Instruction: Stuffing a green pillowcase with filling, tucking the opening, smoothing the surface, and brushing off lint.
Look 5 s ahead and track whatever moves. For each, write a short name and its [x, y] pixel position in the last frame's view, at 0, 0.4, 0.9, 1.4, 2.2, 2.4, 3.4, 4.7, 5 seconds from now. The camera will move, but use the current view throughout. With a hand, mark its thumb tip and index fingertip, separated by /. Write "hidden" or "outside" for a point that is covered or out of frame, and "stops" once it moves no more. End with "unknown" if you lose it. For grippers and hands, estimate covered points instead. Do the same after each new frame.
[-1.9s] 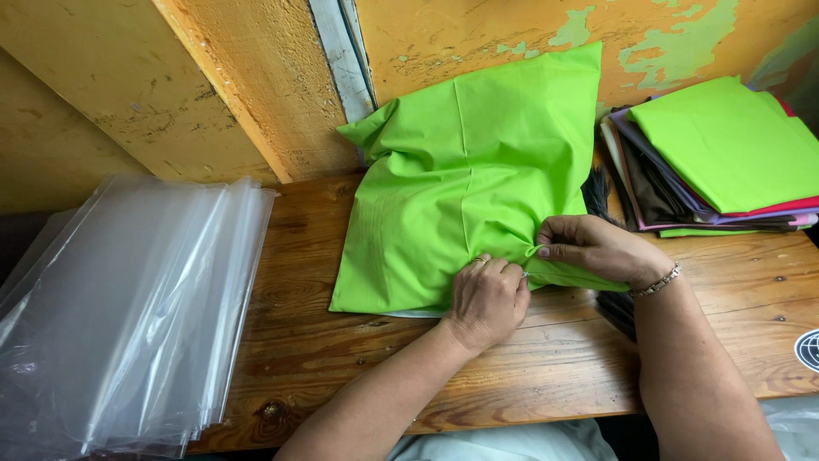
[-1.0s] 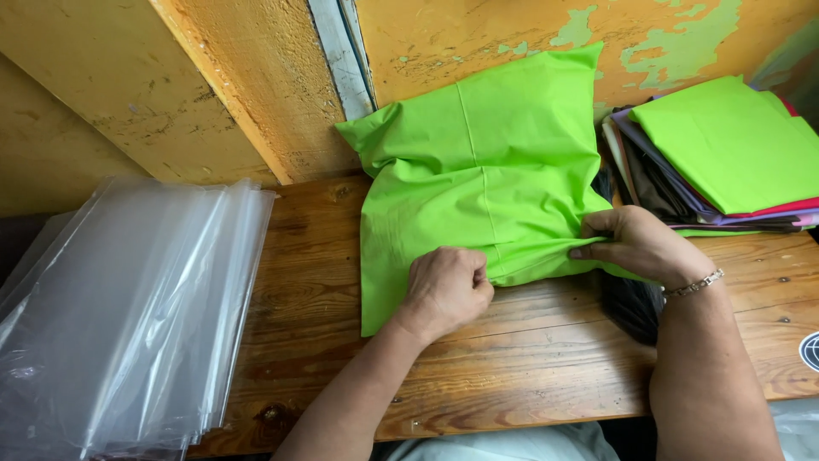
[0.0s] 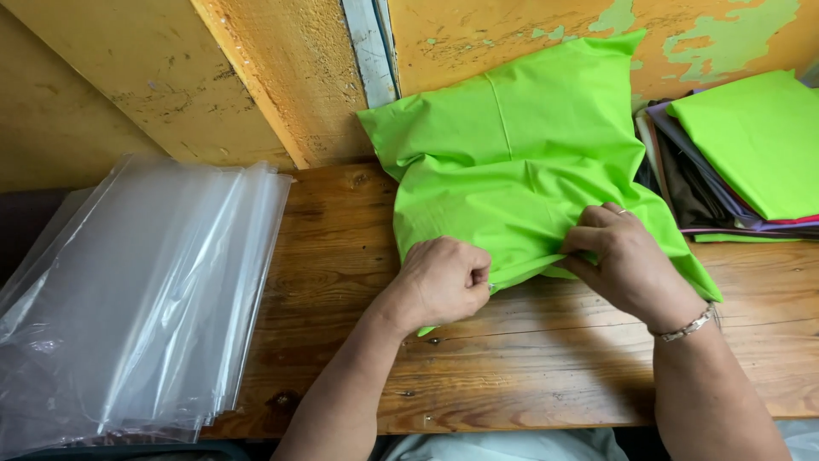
stuffed lime green pillow: [518, 173] [519, 171] [519, 174] [512, 231] [530, 274] [517, 305] [477, 303] [477, 289] [493, 283]
left hand: [472, 283]/[475, 294] [446, 280]/[432, 290] [442, 287]/[427, 297] [503, 255]/[472, 180] [539, 319]/[538, 293] [515, 355]/[515, 286] [466, 240]/[465, 204] [447, 234]/[454, 192] [457, 224]/[445, 185]
right hand: [558, 262]/[567, 258] [581, 257]/[603, 257] [596, 251]/[618, 258] [514, 380]/[517, 363] [569, 193]/[550, 182] [553, 231]/[553, 188] [431, 242]/[417, 216] [482, 248]/[476, 214] [510, 223]/[508, 184]

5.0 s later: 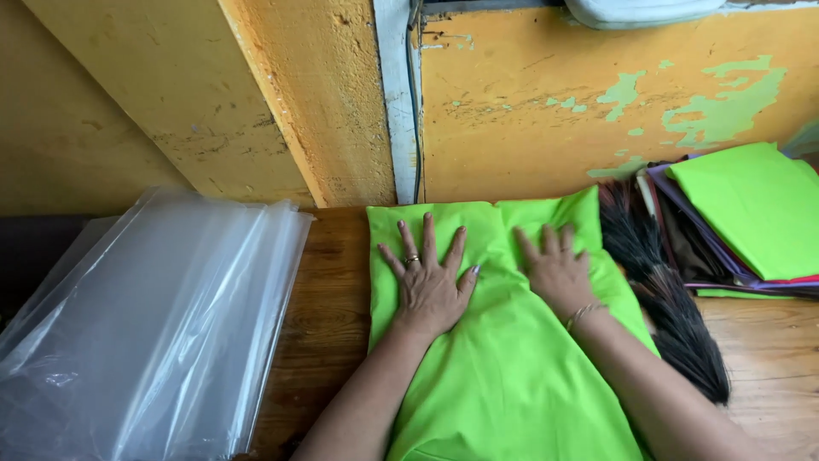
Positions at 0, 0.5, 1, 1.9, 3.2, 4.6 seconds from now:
stuffed lime green pillow: [505, 327] [506, 322] [516, 314] [503, 297] [500, 335] [510, 324]
left hand: [474, 269]/[463, 231] [457, 253]/[442, 220] [507, 331]/[481, 295] [493, 292]/[468, 244] [483, 262]/[476, 229] [456, 239]/[432, 205]
right hand: [520, 268]/[518, 231] [518, 280]/[534, 226] [557, 322]/[553, 319] [516, 348]/[527, 285] [516, 309]/[505, 273] [546, 230]/[555, 209]

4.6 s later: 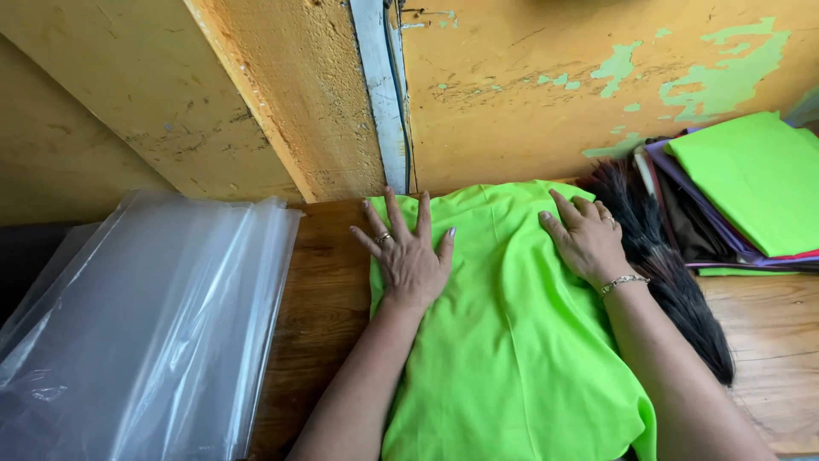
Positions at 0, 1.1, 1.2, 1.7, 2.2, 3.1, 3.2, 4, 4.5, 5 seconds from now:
stuffed lime green pillow: [509, 314] [507, 323] [509, 324] [502, 311] [525, 299] [479, 316] [483, 320] [485, 291] [482, 291] [478, 273]
left hand: [450, 230]/[423, 196] [470, 238]/[457, 219] [503, 263]/[472, 216] [425, 237]/[415, 237] [459, 316]/[451, 318] [462, 270]/[450, 247] [470, 273]/[450, 253] [490, 270]/[471, 227] [475, 265]/[454, 224] [478, 248]/[456, 219]
right hand: [543, 216]/[551, 193] [544, 232]/[562, 210] [537, 289]/[562, 223] [573, 255]/[589, 212] [612, 222]/[607, 205] [485, 286]/[492, 261] [511, 284]/[499, 259] [544, 288]/[521, 244] [548, 280]/[543, 253] [506, 326]/[516, 297]

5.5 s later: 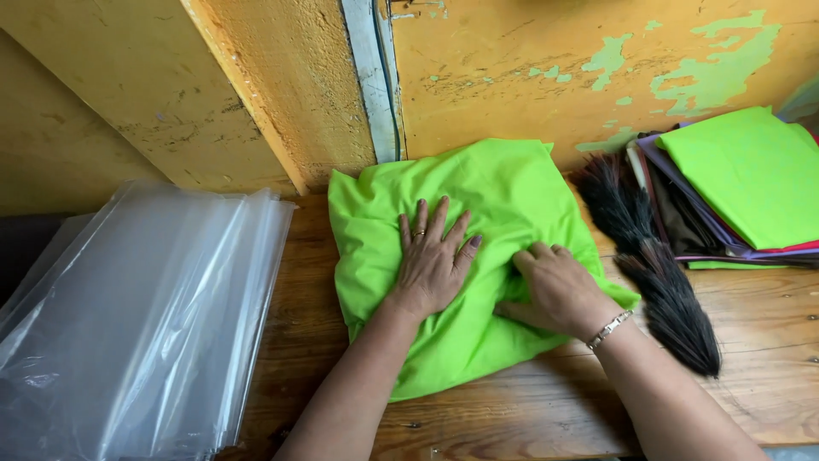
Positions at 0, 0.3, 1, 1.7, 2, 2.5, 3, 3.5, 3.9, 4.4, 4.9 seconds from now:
stuffed lime green pillow: [467, 262] [473, 271] [469, 267] [496, 310] [490, 312] [498, 309] [507, 310] [510, 307] [492, 312] [474, 312] [478, 313]
left hand: [482, 240]/[470, 215] [483, 246]/[464, 219] [488, 331]/[484, 305] [536, 302]/[501, 239] [543, 324]/[503, 245] [537, 313]/[489, 234] [481, 250]/[449, 213] [428, 241]/[421, 247] [482, 233]/[465, 200] [478, 255]/[470, 224] [476, 255]/[464, 223]
right hand: [497, 312]/[520, 272] [523, 309]/[533, 273] [535, 327]/[536, 311] [506, 264]/[512, 223] [505, 277]/[501, 246] [522, 240]/[535, 216] [560, 224]/[594, 197] [594, 217]/[597, 198] [508, 259]/[515, 212] [493, 275]/[486, 251] [538, 274]/[562, 220]

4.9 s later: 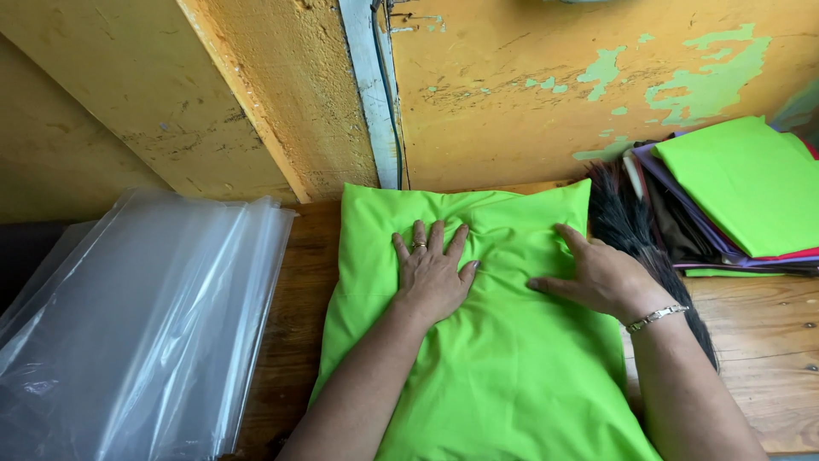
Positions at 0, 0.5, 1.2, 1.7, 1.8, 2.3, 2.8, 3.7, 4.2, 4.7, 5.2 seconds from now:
stuffed lime green pillow: [476, 320] [461, 318] [438, 303] [439, 304] [435, 305] [473, 331] [478, 324] [473, 325] [473, 326] [467, 333] [481, 329]
left hand: [474, 263]/[462, 231] [435, 235]/[420, 216] [483, 255]/[464, 221] [491, 266]/[468, 227] [493, 267]/[472, 229] [560, 337]/[536, 276] [557, 356]/[532, 284] [514, 294]/[474, 249] [501, 267]/[472, 221] [506, 273]/[472, 235] [457, 296]/[427, 239]
right hand: [536, 281]/[560, 228] [591, 258]/[585, 244] [523, 334]/[507, 326] [522, 341]/[531, 309] [538, 370]/[509, 332] [564, 295]/[548, 272] [545, 267]/[534, 251] [524, 232]/[533, 213] [489, 256]/[488, 230] [491, 301]/[493, 285] [550, 300]/[532, 267]

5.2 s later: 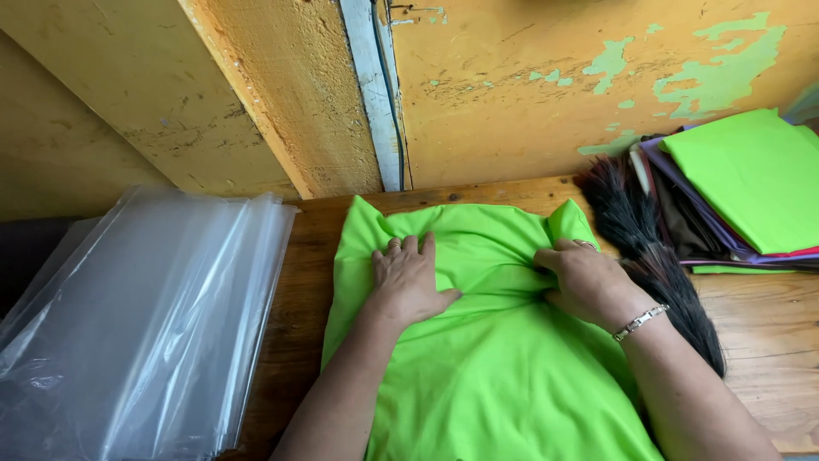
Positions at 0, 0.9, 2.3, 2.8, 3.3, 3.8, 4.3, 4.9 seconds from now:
stuffed lime green pillow: [484, 327] [478, 283] [470, 281] [487, 265] [487, 268] [484, 271] [490, 264] [492, 297]
left hand: [459, 294]/[429, 236] [487, 256]/[469, 220] [483, 253]/[465, 231] [494, 295]/[484, 289] [506, 314]/[493, 300] [531, 353]/[515, 301] [506, 372]/[478, 335] [492, 286]/[469, 267]
right hand: [554, 297]/[535, 263] [508, 348]/[501, 320] [496, 361]/[490, 318] [559, 292]/[578, 255] [544, 292]/[557, 270] [541, 301]/[539, 291] [551, 288]/[559, 278] [550, 324]/[547, 322]

